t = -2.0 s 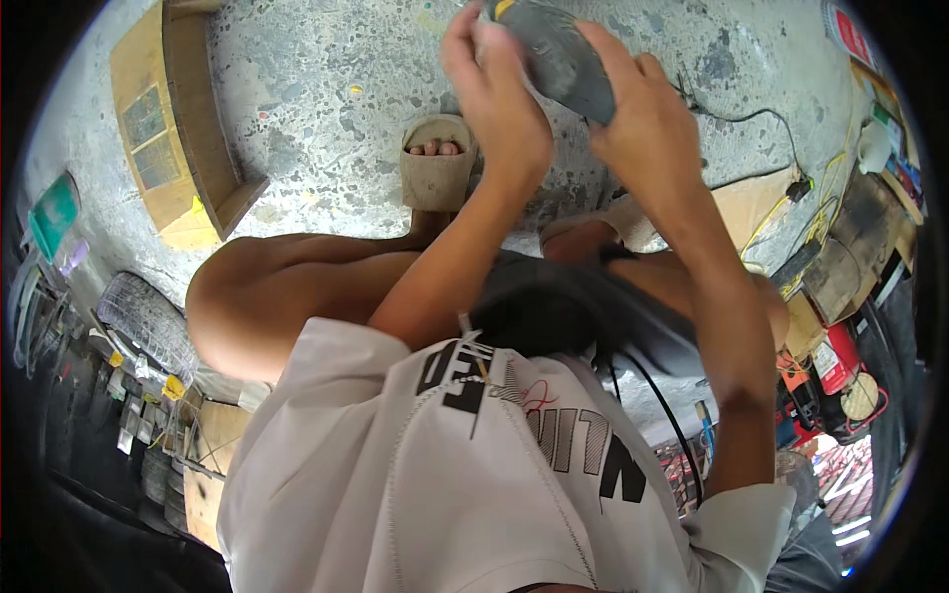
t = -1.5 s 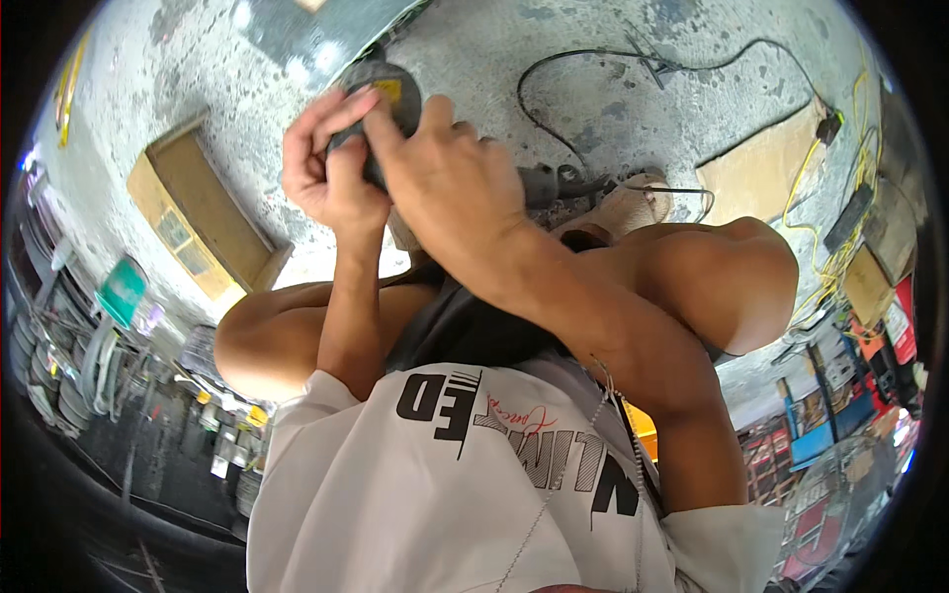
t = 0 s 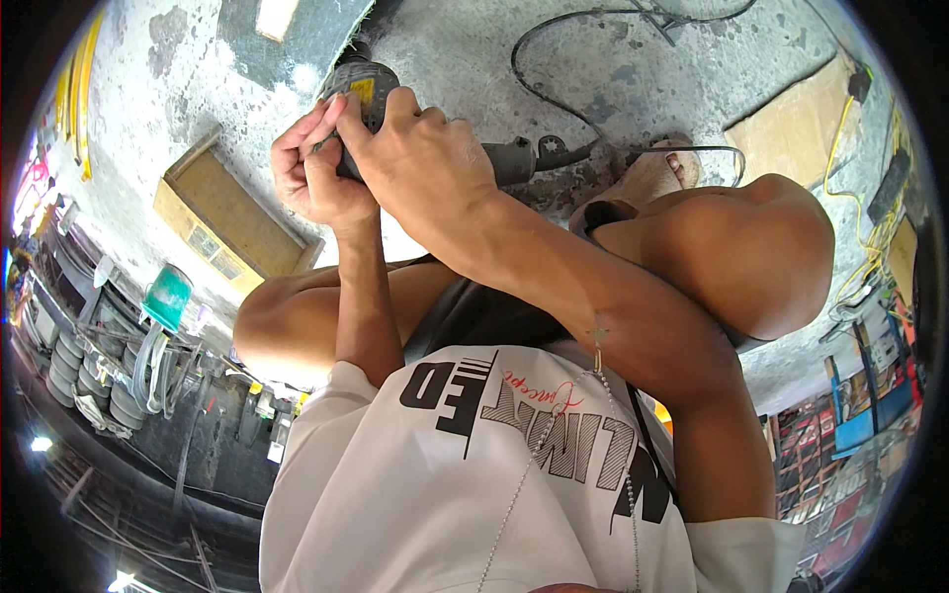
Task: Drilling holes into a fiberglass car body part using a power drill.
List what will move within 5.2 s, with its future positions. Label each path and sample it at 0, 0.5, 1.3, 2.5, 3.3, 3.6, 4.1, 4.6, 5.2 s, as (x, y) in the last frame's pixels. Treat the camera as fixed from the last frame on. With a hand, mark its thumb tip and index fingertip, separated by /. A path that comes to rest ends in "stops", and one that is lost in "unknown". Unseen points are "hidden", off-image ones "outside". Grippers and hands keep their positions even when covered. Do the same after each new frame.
gray corded power drill: (365, 111) (368, 110) (367, 110) (368, 109) (386, 121) (530, 65) (566, 63) (598, 47) (592, 53)
left hand: (324, 146)/(315, 119) (333, 143)/(324, 114) (334, 143)/(327, 111) (337, 132)/(330, 103) (377, 120)/(360, 82) (580, 80)/(557, 41) (586, 69)/(562, 47) (618, 54)/(597, 26) (607, 59)/(588, 30)
right hand: (394, 160)/(369, 108) (400, 159)/(379, 105) (402, 158)/(379, 102) (403, 154)/(383, 98) (448, 163)/(420, 96) (538, 128)/(548, 57) (532, 127)/(536, 90) (550, 106)/(554, 77) (543, 120)/(570, 67)

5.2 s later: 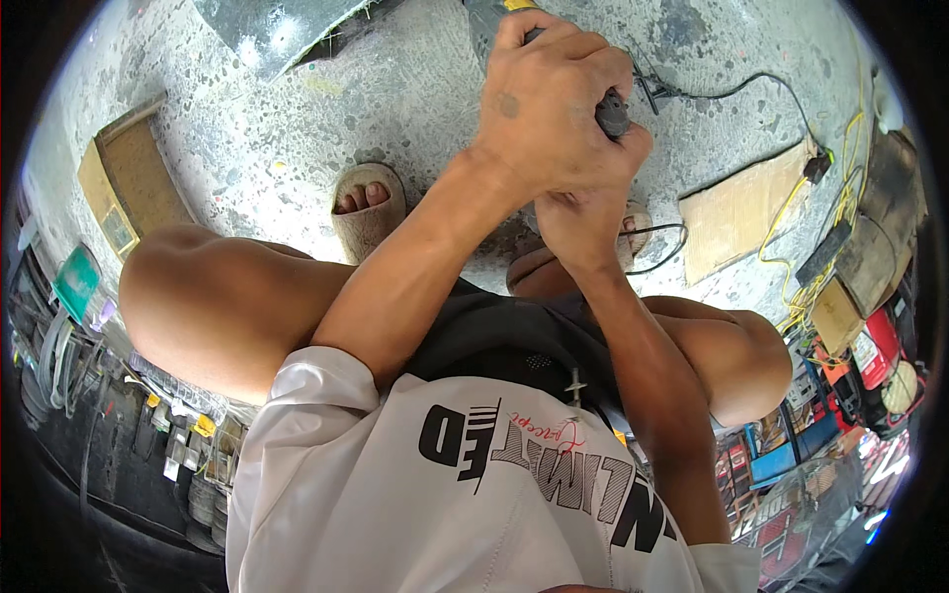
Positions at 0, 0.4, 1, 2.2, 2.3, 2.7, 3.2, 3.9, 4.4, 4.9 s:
gray corded power drill: (607, 108) (561, 110) (549, 84) (524, 84) (526, 80) (528, 73) (552, 45) (528, 70) (517, 63) (588, 81)
left hand: (625, 119)/(619, 86) (594, 52)/(562, 5) unknown
right hand: (527, 164)/(573, 115) (529, 148)/(582, 84) (546, 153)/(592, 80) (535, 147)/(584, 90) (536, 150)/(584, 89) (533, 143)/(584, 76) (561, 110)/(608, 42) (538, 135)/(582, 73) (531, 121)/(561, 56) (596, 164)/(641, 97)

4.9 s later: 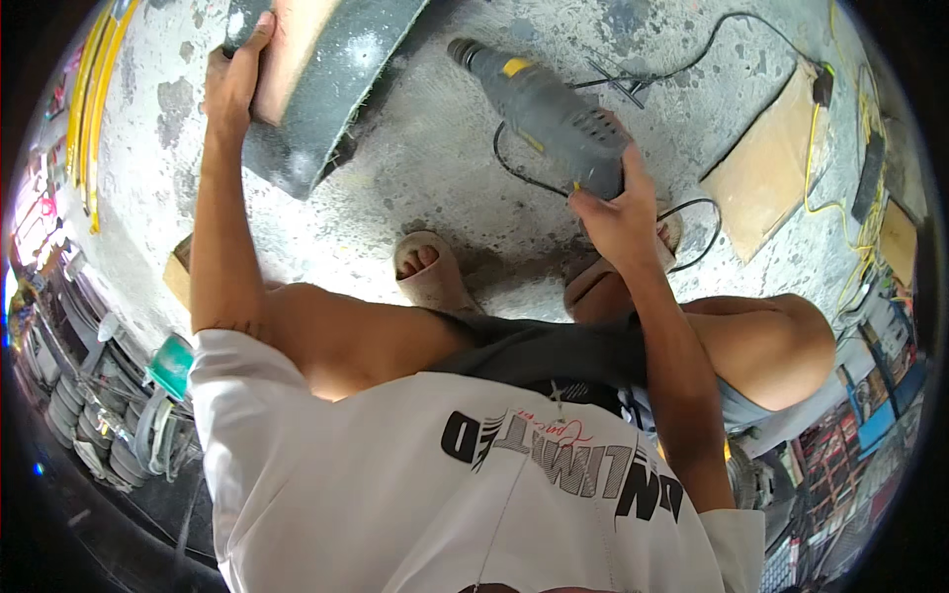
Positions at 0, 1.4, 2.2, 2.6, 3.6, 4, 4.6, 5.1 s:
gray corded power drill: (549, 116) (558, 76) (561, 70) (545, 66) (559, 81) (558, 78) (557, 76) (567, 59)
left hand: (269, 18)/(251, 36) (249, 29)/(228, 47) (445, 96)/(449, 43) (411, 77)/(414, 29) (222, 21)/(227, 47) stops
right hand: (585, 185)/(598, 110) (573, 132)/(596, 94) (571, 128)/(599, 74) (561, 123)/(586, 66) (565, 132)/(585, 104) (569, 129)/(588, 101) (574, 130)/(595, 97) (585, 114)/(603, 76)

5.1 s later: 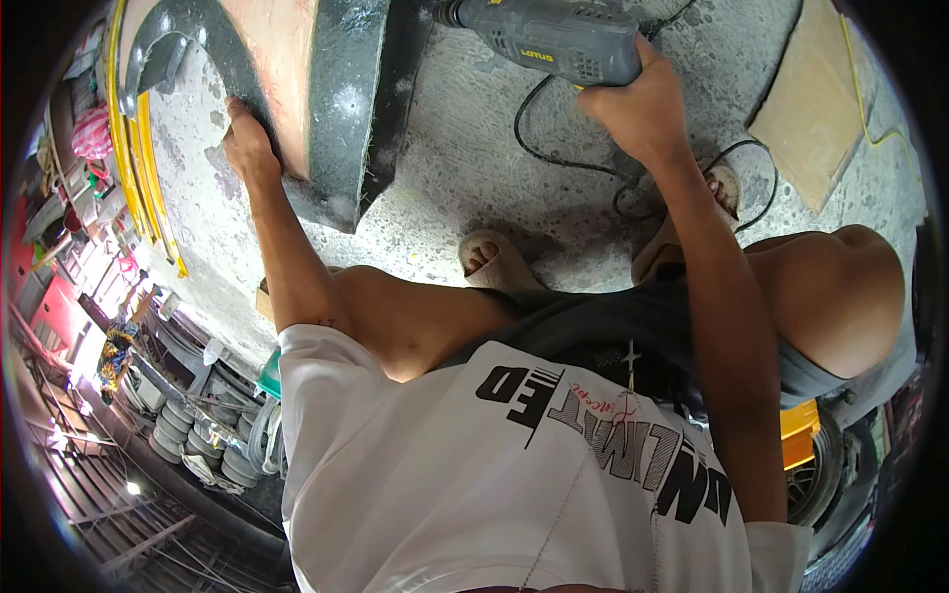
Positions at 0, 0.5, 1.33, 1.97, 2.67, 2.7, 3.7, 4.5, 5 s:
gray corded power drill: (552, 37) (548, 44) (582, 15) outside outside outside outside outside outside
left hand: (233, 100)/(246, 115) (231, 99)/(250, 114) (235, 97)/(228, 112) outside outside outside outside outside outside
right hand: (588, 90)/(599, 41) (590, 90)/(606, 40) (630, 79)/(630, 23) (633, 25)/outside (640, 21)/outside (640, 20)/outside outside outside outside

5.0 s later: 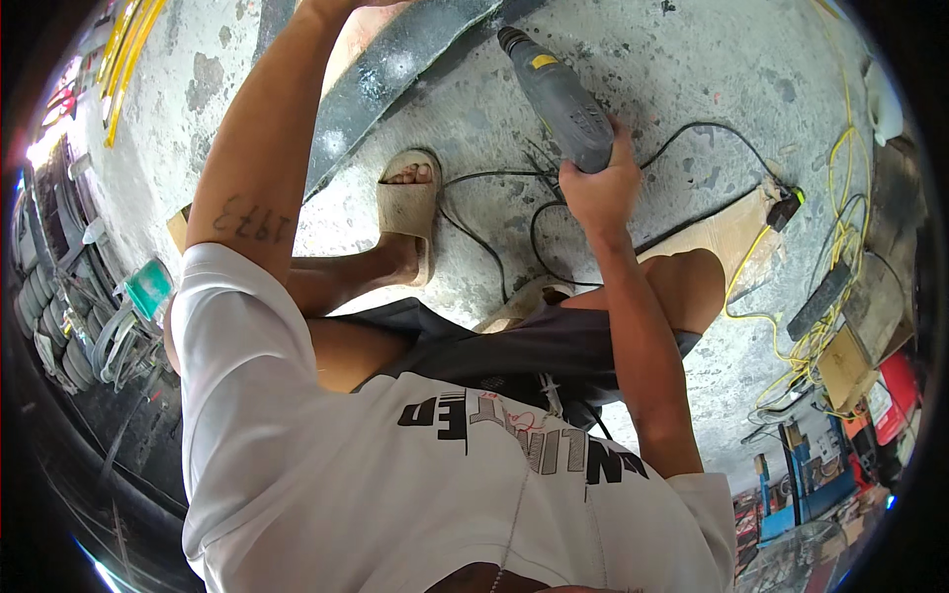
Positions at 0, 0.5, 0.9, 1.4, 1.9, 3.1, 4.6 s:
gray corded power drill: (564, 104) (566, 102) (565, 103) (567, 105) (549, 87) (737, 62) (773, 79)
right hand: (572, 156)/(603, 114) (579, 156)/(605, 106) (578, 155)/(606, 107) (580, 153)/(604, 109) (572, 137)/(596, 84) (720, 33)/outside outside

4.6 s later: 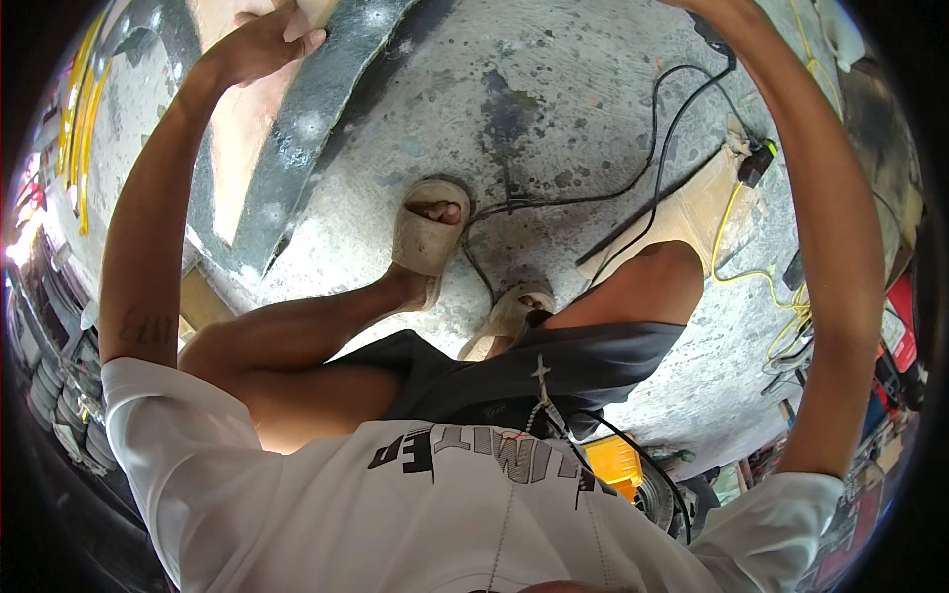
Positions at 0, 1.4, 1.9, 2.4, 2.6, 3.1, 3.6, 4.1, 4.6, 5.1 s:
gray corded power drill: (709, 30) hidden hidden outside outside outside outside outside outside outside
left hand: (314, 31)/outside (313, 34)/outside (316, 34)/outside (325, 36)/outside (325, 38)/outside (326, 37)/outside (319, 46)/outside (334, 72)/(283, 18) (360, 75)/(314, 15) (358, 79)/(313, 23)
right hand: outside outside outside outside outside outside outside outside (599, 6)/outside (613, 15)/outside

